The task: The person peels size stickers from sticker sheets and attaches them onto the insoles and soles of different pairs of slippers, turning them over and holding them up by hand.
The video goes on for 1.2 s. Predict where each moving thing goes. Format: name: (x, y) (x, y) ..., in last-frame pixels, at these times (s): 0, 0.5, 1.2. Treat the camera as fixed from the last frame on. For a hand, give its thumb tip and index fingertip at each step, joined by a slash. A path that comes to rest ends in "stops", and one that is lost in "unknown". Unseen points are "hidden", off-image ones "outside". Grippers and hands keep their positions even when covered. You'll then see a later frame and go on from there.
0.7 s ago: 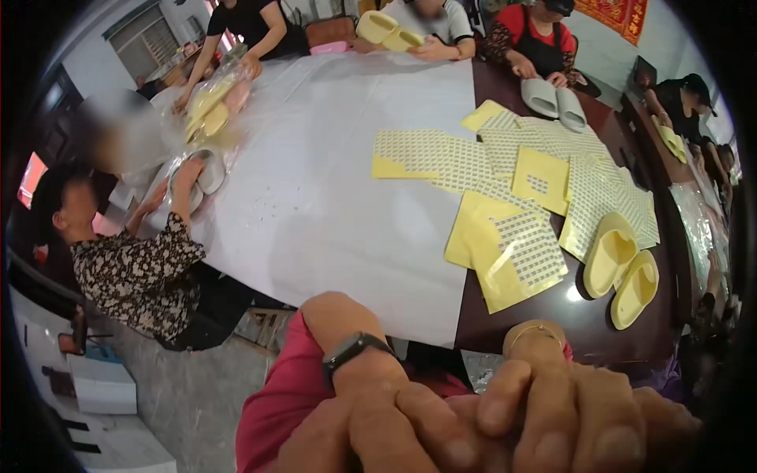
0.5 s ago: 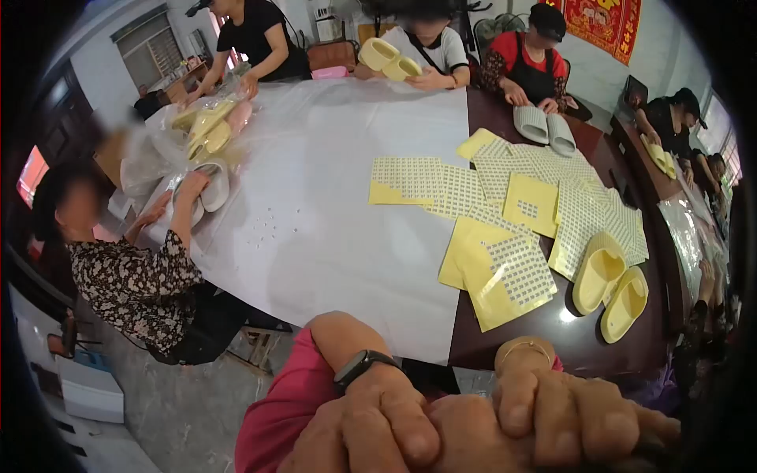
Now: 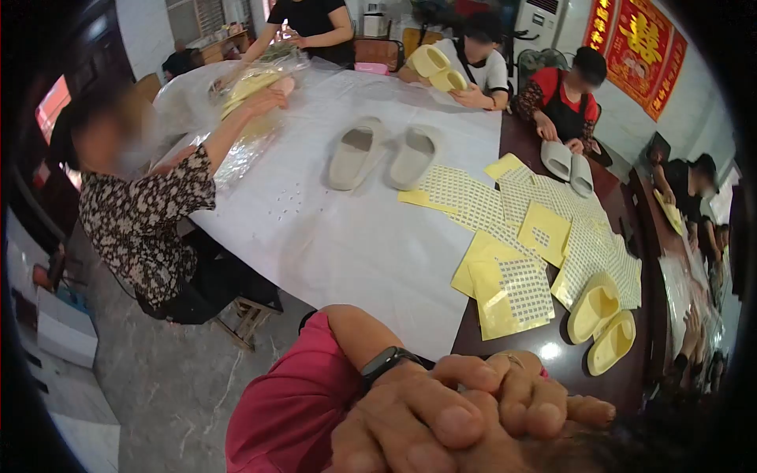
pair of grey slippers: (383, 155) (383, 155) (408, 155)
left hand: outside (439, 325)/(447, 246) (426, 146)/(404, 139)
right hand: (568, 431)/(521, 441) (536, 450)/(523, 451) (622, 326)/(519, 298)

